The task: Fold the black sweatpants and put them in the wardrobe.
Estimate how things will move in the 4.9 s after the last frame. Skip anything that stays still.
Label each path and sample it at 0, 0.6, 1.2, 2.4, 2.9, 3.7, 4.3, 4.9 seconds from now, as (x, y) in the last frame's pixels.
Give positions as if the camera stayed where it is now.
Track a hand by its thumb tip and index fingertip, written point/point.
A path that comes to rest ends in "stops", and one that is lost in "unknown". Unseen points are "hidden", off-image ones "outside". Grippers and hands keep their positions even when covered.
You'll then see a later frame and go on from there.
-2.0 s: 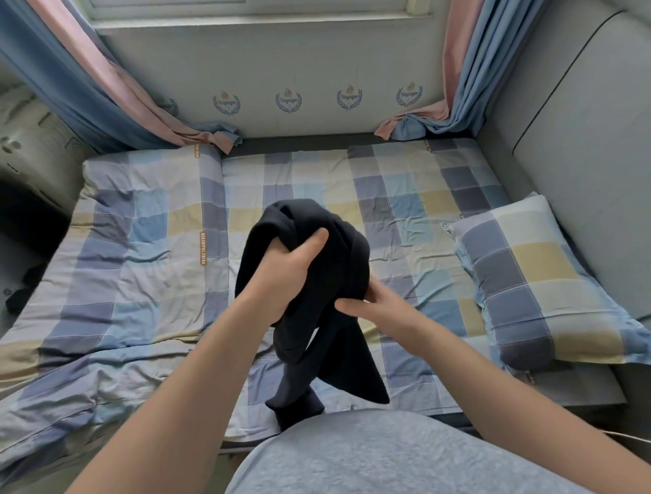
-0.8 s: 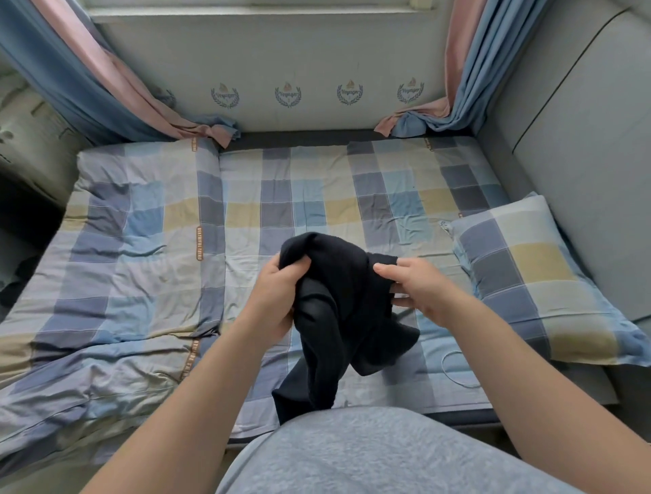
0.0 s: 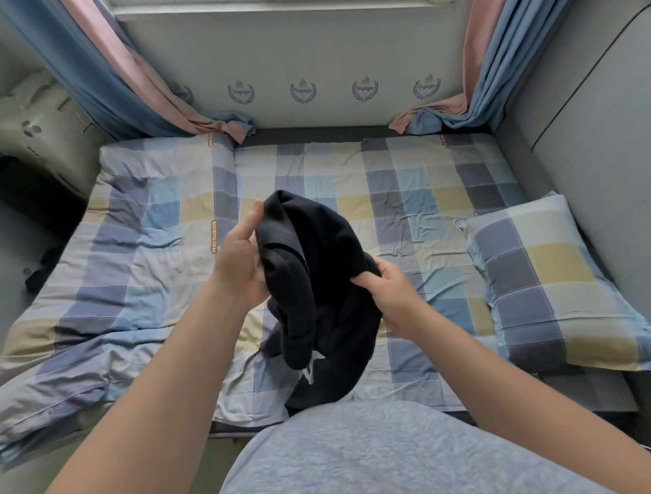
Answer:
black sweatpants: (320, 285) (381, 291) (327, 304) (334, 292) (342, 284) (350, 301) (329, 328) (345, 306)
left hand: (265, 202)/(300, 216) (361, 281)/(346, 236) (297, 214)/(304, 231) (299, 220)/(316, 239) (311, 228)/(319, 219) (346, 316)/(315, 312) (320, 266)/(332, 233) (259, 285)/(272, 271)
right hand: (347, 275)/(339, 266) (382, 237)/(360, 242) (378, 239)/(377, 213) (356, 234)/(365, 251) (365, 239)/(353, 236) (386, 241)/(369, 245) (360, 309)/(386, 257) (421, 247)/(401, 239)

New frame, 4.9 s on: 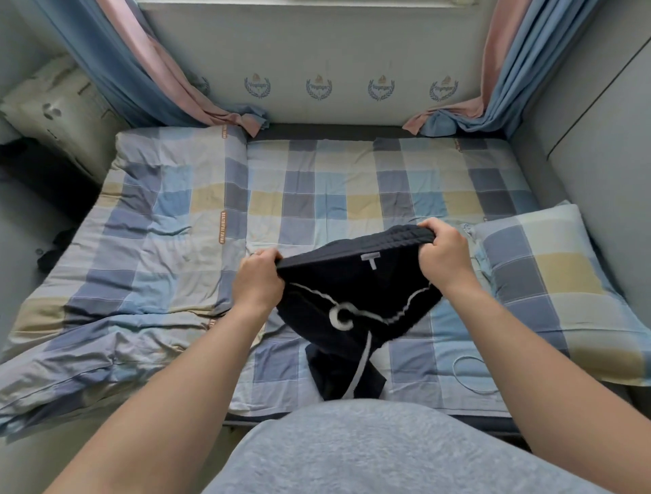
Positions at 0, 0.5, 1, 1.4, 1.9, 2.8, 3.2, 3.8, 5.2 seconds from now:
black sweatpants: (351, 300) (347, 325) (339, 264) (324, 112) outside outside outside hidden hidden
left hand: (267, 275)/(280, 262) (256, 300)/(268, 293) (270, 197)/(268, 181) outside unknown
right hand: (430, 246)/(411, 237) (434, 285)/(427, 282) (451, 164)/(456, 146) outside unknown

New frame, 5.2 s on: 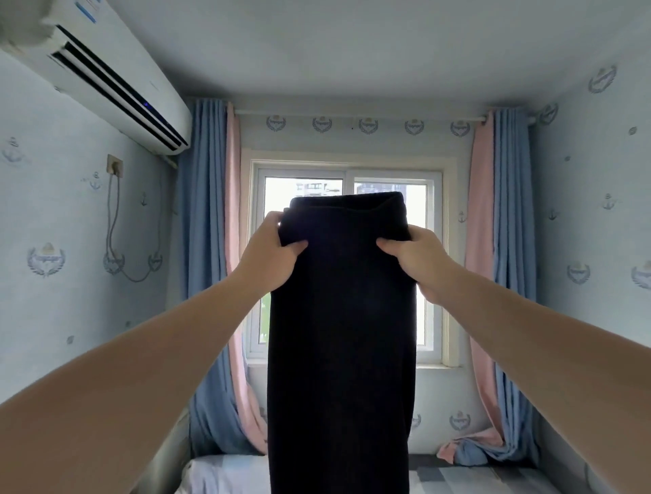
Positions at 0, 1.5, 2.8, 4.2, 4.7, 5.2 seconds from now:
black sweatpants: (342, 351) outside outside outside outside outside
left hand: (303, 238)/(294, 214) (246, 493)/(242, 489) outside outside outside unknown
right hand: (377, 239)/(376, 230) (279, 484)/(279, 485) outside outside outside unknown

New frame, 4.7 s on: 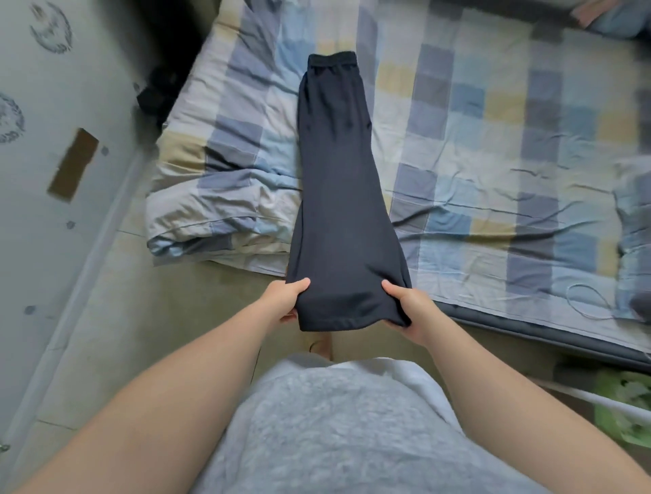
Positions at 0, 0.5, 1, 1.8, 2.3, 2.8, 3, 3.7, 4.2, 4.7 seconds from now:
black sweatpants: (344, 199) (330, 292) (317, 312) (327, 185) (331, 174) (331, 174) (331, 174) (330, 190) (333, 168) (342, 135)
left hand: (308, 279)/(301, 288) (280, 399)/(272, 409) (259, 411)/(255, 416) (304, 158)/(303, 165) (324, 122)/(328, 135) (317, 186)/(322, 195) (310, 222)/(316, 232) (302, 256)/(298, 255) (306, 237)/(307, 233) (316, 146)/(319, 150)
right hand: (379, 283)/(383, 287) (357, 409)/(361, 408) (343, 428)/(349, 424) (365, 175)/(364, 178) (372, 129)/(365, 143) (358, 184)/(349, 193) (353, 217)/(344, 223) (341, 260)/(342, 264) (361, 224)/(365, 226) (378, 157)/(378, 155)

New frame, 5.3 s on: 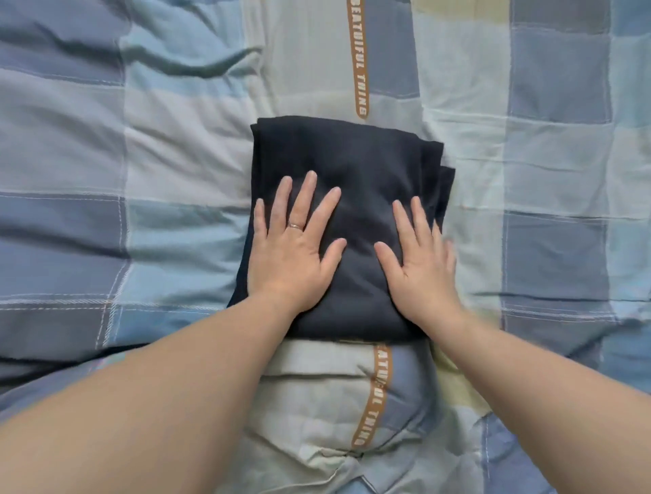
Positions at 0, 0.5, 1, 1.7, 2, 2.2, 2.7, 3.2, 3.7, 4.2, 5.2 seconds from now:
black sweatpants: (346, 229) (347, 224) (368, 371) hidden hidden hidden hidden hidden hidden hidden hidden
left hand: (340, 241)/(333, 191) (324, 209)/(276, 160) (333, 319)/(288, 293) outside unknown
right hand: (377, 244)/(392, 205) (382, 233)/(437, 205) (412, 338)/(391, 348) outside unknown

